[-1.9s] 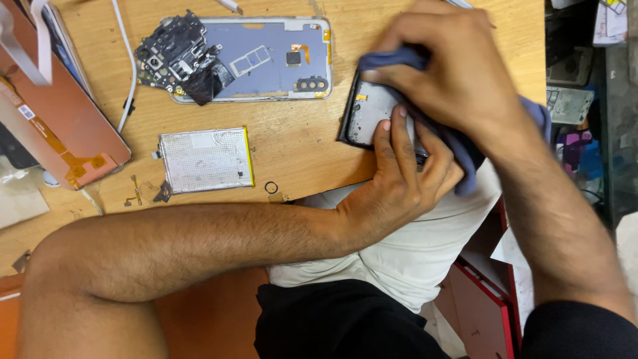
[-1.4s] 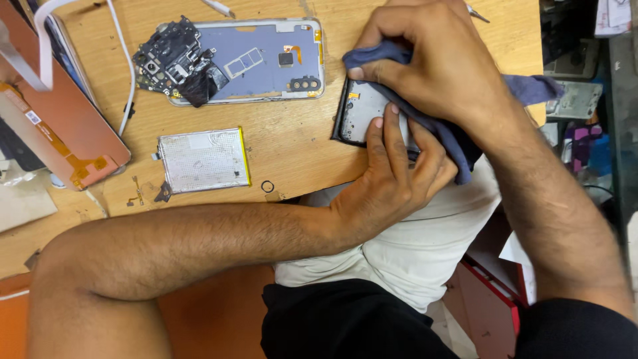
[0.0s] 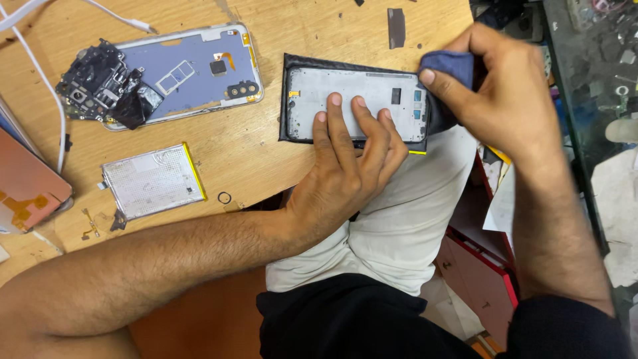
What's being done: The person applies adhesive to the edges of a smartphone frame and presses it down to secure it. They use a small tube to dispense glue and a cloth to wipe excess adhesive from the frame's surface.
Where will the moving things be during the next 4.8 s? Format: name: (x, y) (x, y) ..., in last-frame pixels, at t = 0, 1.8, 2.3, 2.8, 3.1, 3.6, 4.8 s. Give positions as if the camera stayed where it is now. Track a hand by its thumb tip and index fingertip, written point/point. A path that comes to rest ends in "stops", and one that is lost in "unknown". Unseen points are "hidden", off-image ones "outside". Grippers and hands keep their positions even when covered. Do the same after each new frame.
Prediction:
grey smartphone frame: (356, 105) (381, 106) (393, 122) (400, 117) (389, 117) (393, 103) (392, 114)
blue cloth: (449, 72) outside hidden hidden hidden hidden hidden
flat black pad with yellow edge: (354, 70) (457, 115) (462, 124) (447, 96) (429, 68) (379, 16) (394, 32)
small dark scraper blade: (396, 28) (396, 28) (396, 28) (396, 28) (396, 28) (396, 28) (454, 10)
left hand: (376, 139)/(381, 111) (391, 168)/(404, 109) (403, 170)/(422, 121) (404, 169)/(403, 114) (402, 171)/(392, 112) (411, 187)/(386, 112) (400, 191)/(400, 129)
right hand: (429, 79)/(449, 65) outside unknown

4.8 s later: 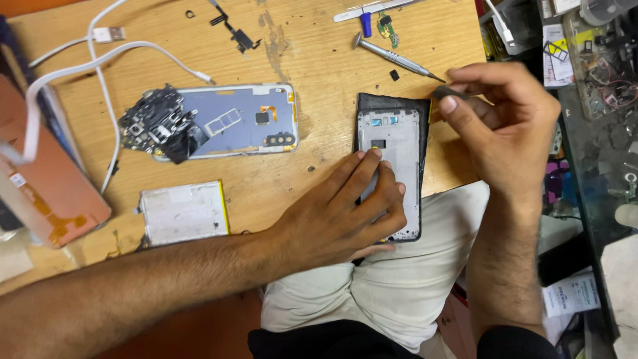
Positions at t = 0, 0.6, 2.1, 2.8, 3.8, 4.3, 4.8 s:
flat black pad with yellow edge: (395, 104) (377, 103) stops
small dark scraper blade: (447, 94) (398, 96) (393, 101) (391, 101) (384, 101) (372, 102) (364, 102)
left hand: (392, 245)/(395, 190) (386, 240)/(392, 192) (394, 235)/(386, 190) (392, 231)/(385, 189) (382, 237)/(388, 191) (385, 236)/(390, 187) (388, 232)/(390, 188)
right hand: (446, 99)/(461, 74) (408, 101)/(415, 91) (412, 101)/(415, 101) (413, 102)/(417, 104) (406, 105)/(410, 104) (395, 106)/(400, 99) (384, 109)/(390, 99)

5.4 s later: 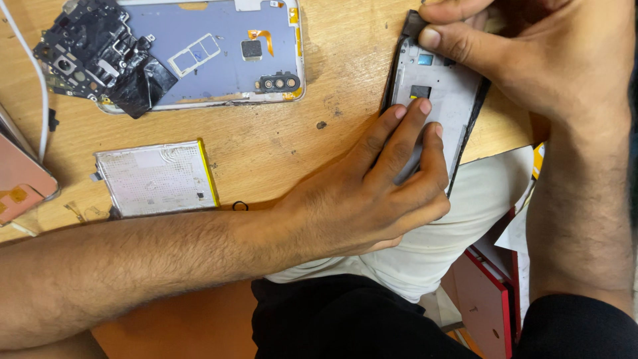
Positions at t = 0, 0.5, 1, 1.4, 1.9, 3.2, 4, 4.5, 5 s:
grey smartphone frame: (432, 120) (435, 121) (433, 128) (426, 132) (435, 125) (431, 123) stops
flat black pad with yellow edge: (413, 25) (413, 25) (413, 25) (425, 27) (419, 26) (407, 27) stops
small dark scraper blade: (416, 26) (415, 23) (419, 33) (449, 16) (411, 47) (402, 44) (404, 43) (401, 44) (404, 40)
left hand: (413, 215)/(421, 161) (414, 216)/(423, 162) (407, 214)/(426, 166) (420, 213)/(427, 163) (425, 214)/(430, 149) (414, 200)/(428, 145) (413, 187)/(416, 145) stops
right hand: (430, 38)/(445, 17) (434, 26)/(454, 19) (440, 44)/(457, 25) (469, 36)/(485, 12) (423, 47)/(434, 32) (414, 43)/(422, 31) (415, 41)/(425, 34) (410, 42)/(421, 36) (420, 46)/(424, 38)

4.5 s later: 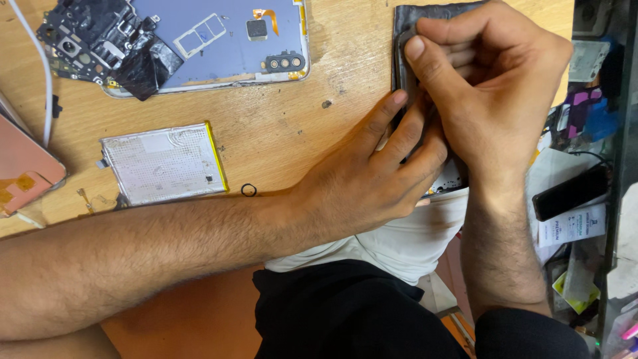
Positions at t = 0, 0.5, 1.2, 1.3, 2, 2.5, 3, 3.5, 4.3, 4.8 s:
right hand: (417, 34)/(427, 28) (426, 38)/(430, 30) (431, 42)/(433, 30) (432, 45)/(435, 30) (430, 47)/(430, 33) (425, 47)/(428, 36) (429, 41)/(430, 36) (432, 45)/(432, 38) (423, 39)/(430, 32) (427, 37)/(436, 30)

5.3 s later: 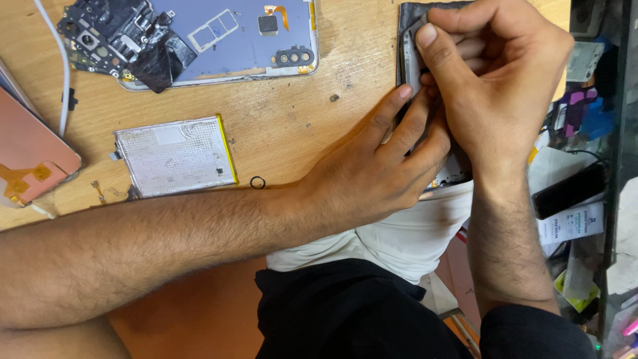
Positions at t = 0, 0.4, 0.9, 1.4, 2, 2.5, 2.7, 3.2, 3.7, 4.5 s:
grey smartphone frame: (438, 103) (436, 102) (438, 102) (440, 108) (441, 110) (453, 93) (453, 78) (445, 73) (440, 70) (432, 70)
flat black pad with yellow edge: (417, 11) (417, 11) (417, 11) (417, 11) (459, 15) (423, 26) (413, 14) (403, 12) (388, 10) (388, 10)
small dark scraper blade: (420, 24) (416, 23) (410, 32) (414, 45) (447, 64) (490, 40) (467, 16) outside outside outside
left hand: (421, 168)/(422, 124) (419, 169)/(420, 129) (420, 166)/(423, 126) (425, 177)/(445, 125) (421, 199)/(459, 128) (448, 184)/(471, 163) (451, 160)/(469, 138) (426, 154)/(448, 110) (423, 153)/(439, 110) (421, 148)/(434, 111)
right hand: (431, 30)/(437, 25) (423, 26)/(434, 22) (420, 34)/(431, 26) (423, 40)/(433, 30) (466, 65)/(478, 56) (497, 45)/(516, 30) (481, 23)/(501, 5) (443, 6)/outside outside outside

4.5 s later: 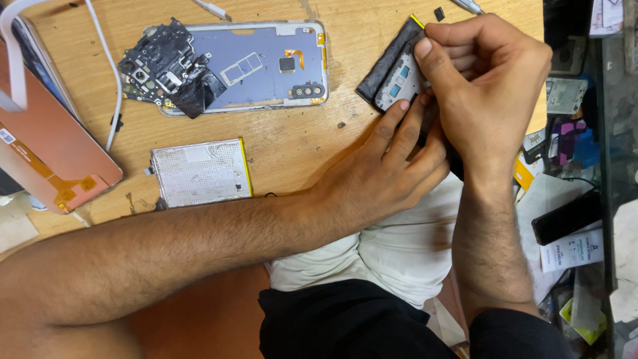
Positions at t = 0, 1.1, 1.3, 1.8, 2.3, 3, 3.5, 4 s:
small dark scraper blade: (418, 38) (407, 48) (415, 39) (407, 48) (415, 42) (409, 45) (407, 50) (402, 59)
left hand: (422, 170)/(432, 138) (416, 175)/(438, 136) (415, 176)/(435, 134) (415, 175)/(437, 136) (416, 174)/(441, 133) (418, 173)/(441, 132) (410, 174)/(439, 135) (408, 173)/(436, 138)
right hand: (427, 38)/(434, 33) (421, 52)/(424, 48) (425, 40)/(429, 37) (415, 49)/(422, 46) (420, 42)/(428, 38) (417, 47)/(423, 44) (414, 51)/(420, 49) (409, 60)/(416, 56)

